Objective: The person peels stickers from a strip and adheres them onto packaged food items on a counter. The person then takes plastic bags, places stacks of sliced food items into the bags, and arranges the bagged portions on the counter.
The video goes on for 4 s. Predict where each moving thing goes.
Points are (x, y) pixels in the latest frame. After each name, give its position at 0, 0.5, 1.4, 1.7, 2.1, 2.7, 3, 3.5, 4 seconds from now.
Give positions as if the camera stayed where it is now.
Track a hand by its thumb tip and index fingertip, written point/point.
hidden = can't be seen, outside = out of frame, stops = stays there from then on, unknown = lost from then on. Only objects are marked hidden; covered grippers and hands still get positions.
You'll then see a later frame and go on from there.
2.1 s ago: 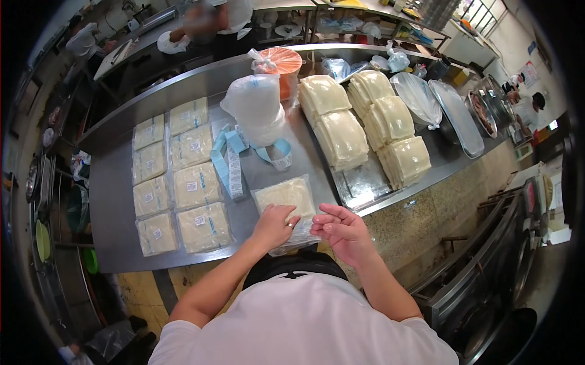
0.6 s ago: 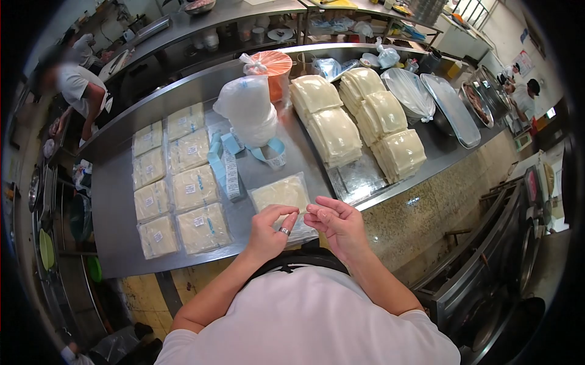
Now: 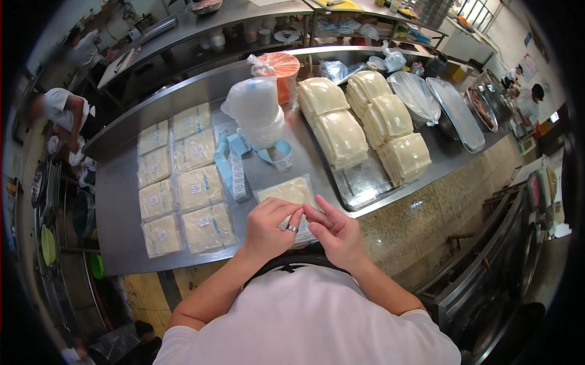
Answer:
left hand: (300, 213)/(300, 210) (283, 208)/(283, 206) (280, 218)/(280, 215) (280, 219)/(282, 213) (279, 216)/(280, 213) (279, 216)/(280, 216) (284, 221)/(283, 218) (288, 219)/(288, 218) (299, 222)/(299, 222)
right hand: (312, 226)/(316, 197) (311, 216)/(307, 195) (299, 231)/(295, 204) (303, 226)/(298, 200) (299, 229)/(295, 201) (290, 221)/(288, 209) (295, 208)/(296, 212) (344, 202)/(337, 195) (359, 239)/(356, 214)

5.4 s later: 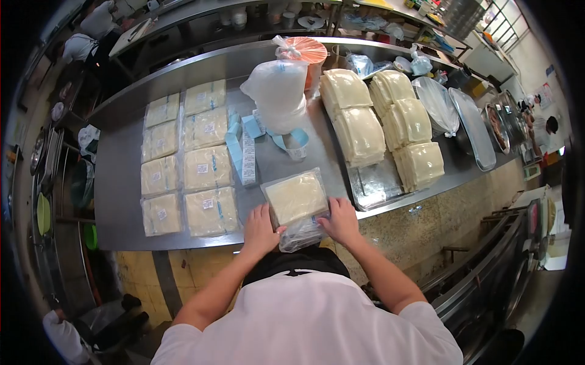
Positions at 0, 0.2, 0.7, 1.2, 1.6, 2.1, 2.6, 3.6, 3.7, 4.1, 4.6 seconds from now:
bagged stack of pale food sheets: (295, 198) (296, 200) (295, 193) (292, 192) (239, 191) (196, 167) (195, 128) (197, 182) (188, 169) (145, 130) (158, 139)
left hand: (286, 229)/(267, 205) (289, 239)/(277, 242) (316, 225)/(310, 206) (296, 217)/(293, 192) (223, 185)/(242, 184) (171, 156)/(194, 160) (179, 137)/(183, 137) (180, 187)/(183, 188) (173, 177)/(175, 179) (131, 136)/(133, 136) (141, 147)/(141, 144)
right hand: (319, 222)/(332, 198) (319, 229)/(330, 222) (320, 201)/(321, 188) (297, 191)/(300, 195) (243, 154)/(246, 155) (220, 128)/(209, 143) (199, 118)/(202, 118) (203, 179)/(205, 177) (191, 166)/(194, 166) (150, 126)/(151, 126) (170, 141)/(174, 140)

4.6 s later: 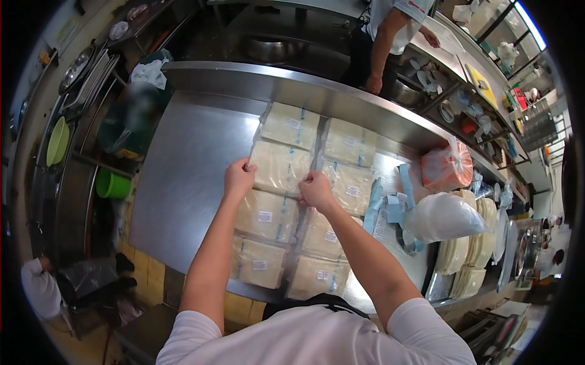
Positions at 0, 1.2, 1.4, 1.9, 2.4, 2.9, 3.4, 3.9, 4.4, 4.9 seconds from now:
clear plastic bag: (443, 216) (448, 304) (425, 293) (403, 321) (385, 314) (414, 292) (430, 292) (423, 294) (414, 295) (407, 286)
stack of pale food sheets: (452, 255) (452, 255) (452, 255) (452, 255) (455, 255) (470, 288) (423, 298) (412, 297) (408, 290) (398, 278)
left hand: (254, 167)/(252, 160) (440, 302)/(447, 288) (419, 296)/(417, 289) (404, 316)/(407, 306) (387, 306)/(390, 295) (424, 277)/(419, 271) (428, 305)/(428, 297) (411, 307)/(413, 302) (412, 317)/(410, 314) (404, 321)/(399, 321)
right hand: (300, 184)/(303, 182) (483, 283)/(479, 282) (462, 272)/(464, 266) (454, 252)/(468, 240) (467, 250)/(467, 246) (477, 301)/(478, 285) (436, 306)/(427, 294) (415, 308)/(418, 294) (415, 297)/(412, 287) (406, 284)/(403, 276)

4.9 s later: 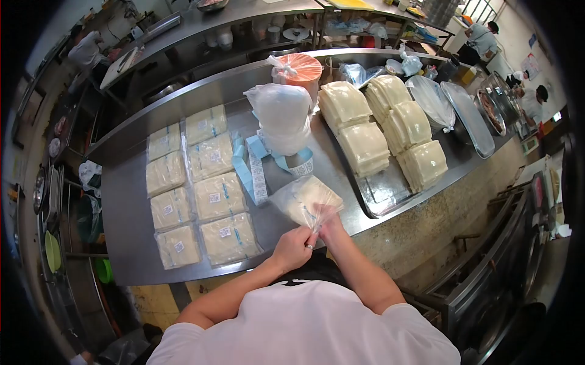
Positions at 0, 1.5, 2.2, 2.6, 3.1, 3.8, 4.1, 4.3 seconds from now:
clear plastic bag: (306, 203) (289, 221) (329, 223) (317, 210) (320, 205) (312, 209) (319, 209) (319, 209)
stack of pale food sheets: (311, 203) (294, 219) (327, 219) (318, 206) (319, 201) (310, 202) (316, 199) (316, 200)
left hand: (315, 238)/(309, 242) (334, 229)/(331, 223) (281, 221)/(284, 231) (297, 226)/(290, 225) (304, 239)/(308, 236) (313, 204)/(315, 192) (322, 208)/(319, 190) (338, 211)/(335, 188)
right hand: (316, 203)/(311, 197) (306, 226)/(302, 219) (339, 221)/(332, 213) (311, 232)/(312, 202) (311, 197)/(324, 179) (307, 214)/(313, 192) (342, 256)/(342, 239) (360, 236)/(362, 226)

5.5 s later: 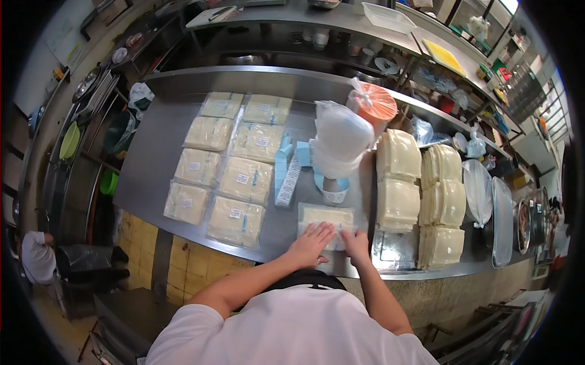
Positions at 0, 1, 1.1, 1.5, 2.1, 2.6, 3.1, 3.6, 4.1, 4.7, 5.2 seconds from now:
clear plastic bag: (326, 224) (228, 155) (220, 135) (221, 102) stops
stack of pale food sheets: (326, 224) (228, 155) (220, 135) (221, 102) stops
clear plastic bag: (342, 132) (342, 132) (342, 132) (342, 132) (342, 132) (337, 138) (335, 195) (327, 242) (312, 258) (331, 224) (315, 234)
stack of pale food sheets: (399, 203) (399, 203) (399, 203) (399, 203) (399, 203) (399, 203) (399, 203) (399, 203) (398, 205) (370, 267) (331, 259)
left hand: (326, 261)/(334, 232) (210, 150)/(215, 147) (204, 133)/(207, 131) (204, 107)/(202, 104) (208, 130)/(199, 119) (216, 138)/(207, 125) (311, 207)/(319, 200) (325, 240)/(319, 240) (308, 247)/(303, 248) (337, 214)/(334, 208) (296, 266)/(300, 255)
right hand: (343, 232)/(349, 234) (235, 154)/(239, 153) (229, 133)/(231, 132) (232, 104)/(236, 105) (242, 108)/(249, 97) (338, 111)/(347, 108) (407, 178)/(398, 191) (397, 224)/(403, 198) (410, 203)/(402, 187) (392, 279)/(380, 255) (334, 269)/(338, 254)

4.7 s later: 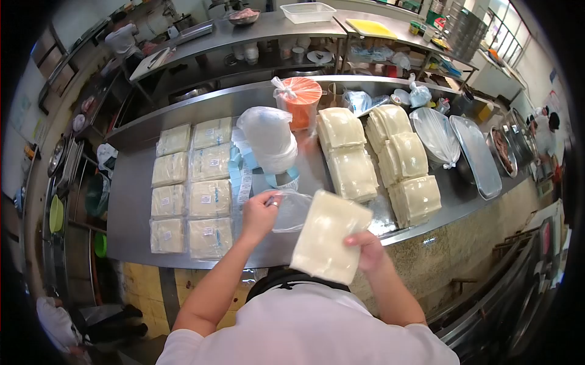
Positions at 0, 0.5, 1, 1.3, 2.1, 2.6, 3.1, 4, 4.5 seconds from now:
clear plastic bag: (288, 211) (281, 225) (264, 233) (294, 230) (284, 226) (287, 236) (304, 250) (321, 238) (289, 231)
stack of pale food sheets: (331, 236) (300, 244) (273, 247) (299, 237) (288, 225) (284, 232) (292, 246) (304, 232) (282, 228)
left hand: (281, 197)/(278, 193) (266, 258)/(266, 246) (294, 251)/(299, 240) (279, 258)/(273, 256) (313, 240)/(311, 233) (307, 248)/(304, 232) (251, 245)/(257, 253) (253, 251)/(253, 258) (264, 265)/(257, 248)
right hand: (349, 239)/(331, 220) (300, 250)/(302, 236) (271, 256)/(272, 242) (299, 242)/(297, 230) (293, 234)/(293, 228) (294, 240)/(287, 232) (298, 258)/(293, 246) (295, 254)/(300, 231) (283, 273)/(282, 257)

